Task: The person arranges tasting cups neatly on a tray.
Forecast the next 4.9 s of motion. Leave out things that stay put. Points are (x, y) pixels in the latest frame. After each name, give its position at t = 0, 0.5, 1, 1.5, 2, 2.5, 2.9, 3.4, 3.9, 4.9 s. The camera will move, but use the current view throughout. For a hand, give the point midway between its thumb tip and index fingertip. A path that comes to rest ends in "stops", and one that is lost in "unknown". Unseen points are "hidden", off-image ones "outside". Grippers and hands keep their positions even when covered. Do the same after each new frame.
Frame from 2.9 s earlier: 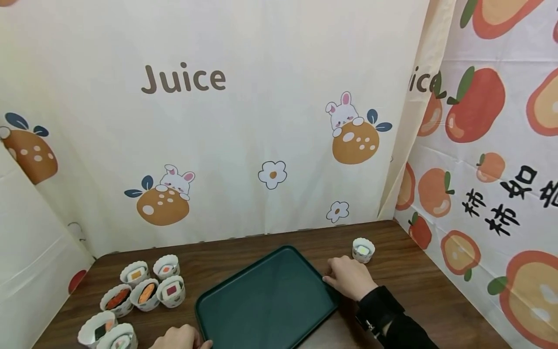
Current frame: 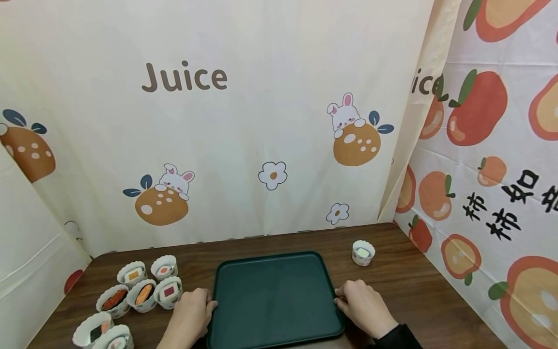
white cup with dark red-centered sushi roll: (169, 292) (169, 292) (169, 292) (171, 291) (173, 291) (176, 288) (182, 282) (187, 285) (204, 288) (264, 291)
left hand: (212, 310) (199, 302) (166, 287) (170, 294) (170, 294) (173, 286) (180, 282) (187, 286) (205, 289) (267, 294)
right hand: (336, 302) (338, 301) (340, 295) (341, 294) (343, 293) (343, 292) (342, 290) (340, 290) (328, 290) (296, 288)

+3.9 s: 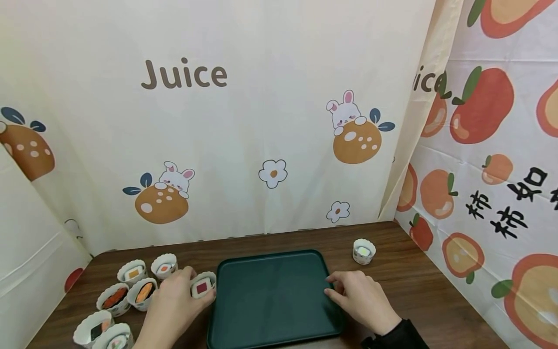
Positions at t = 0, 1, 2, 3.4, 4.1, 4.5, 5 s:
white cup with dark red-centered sushi roll: (203, 287) (262, 292) (280, 298) (279, 295) stops
left hand: (204, 289) (265, 296) (282, 304) (269, 304) (269, 305) (270, 304) (250, 286)
right hand: (327, 291) (295, 290) (283, 302) (276, 301) (274, 300) stops

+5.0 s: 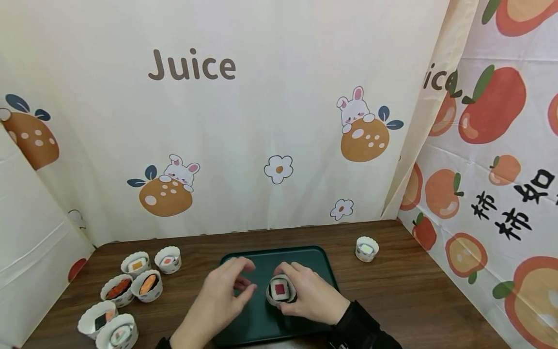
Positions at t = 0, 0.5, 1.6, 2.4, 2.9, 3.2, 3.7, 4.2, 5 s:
white cup with dark red-centered sushi roll: (281, 290) (264, 275) (233, 259) stops
left hand: (256, 283) (214, 258) (201, 252) (206, 253) (208, 252) (210, 253) (216, 257) (223, 259) (234, 266)
right hand: (275, 294) (260, 279) (231, 262) (230, 259) (231, 258) (233, 258) (245, 252) (270, 248) (322, 241)

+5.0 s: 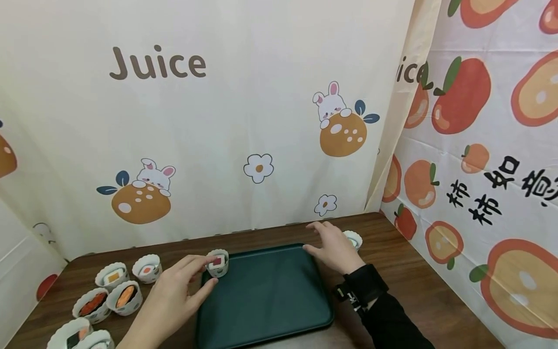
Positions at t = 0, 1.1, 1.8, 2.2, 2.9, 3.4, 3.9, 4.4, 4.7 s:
white cup with green-centered sushi roll: (352, 241) (351, 242) (350, 241) (350, 241) (341, 234) (333, 233) (323, 234) (313, 239) (303, 245)
left hand: (215, 272) (213, 272) (214, 272) (215, 272) (219, 273) (227, 269) (241, 260) (260, 255) (264, 258)
right hand: (305, 239) (350, 243) (351, 242) (350, 241) (341, 234) (331, 232) (323, 235) (310, 241) (300, 247)

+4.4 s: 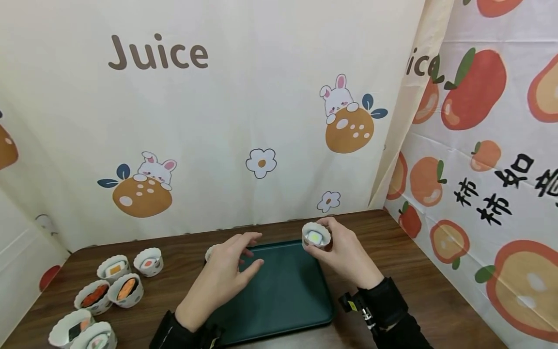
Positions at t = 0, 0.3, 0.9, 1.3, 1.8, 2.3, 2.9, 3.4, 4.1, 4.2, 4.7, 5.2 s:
white cup with green-centered sushi roll: (316, 237) (306, 243) (289, 255) (284, 258) (272, 256) (266, 258) (254, 254) (248, 250) (247, 253) stops
left hand: (262, 252) (266, 255) (271, 255) (274, 259) (272, 260) (271, 259) (261, 253) (252, 251) (250, 256) (250, 256) (248, 246) (231, 245)
right hand: (312, 239) (302, 245) (285, 258) (279, 261) (279, 260) (278, 265) (281, 264) (287, 261) stops

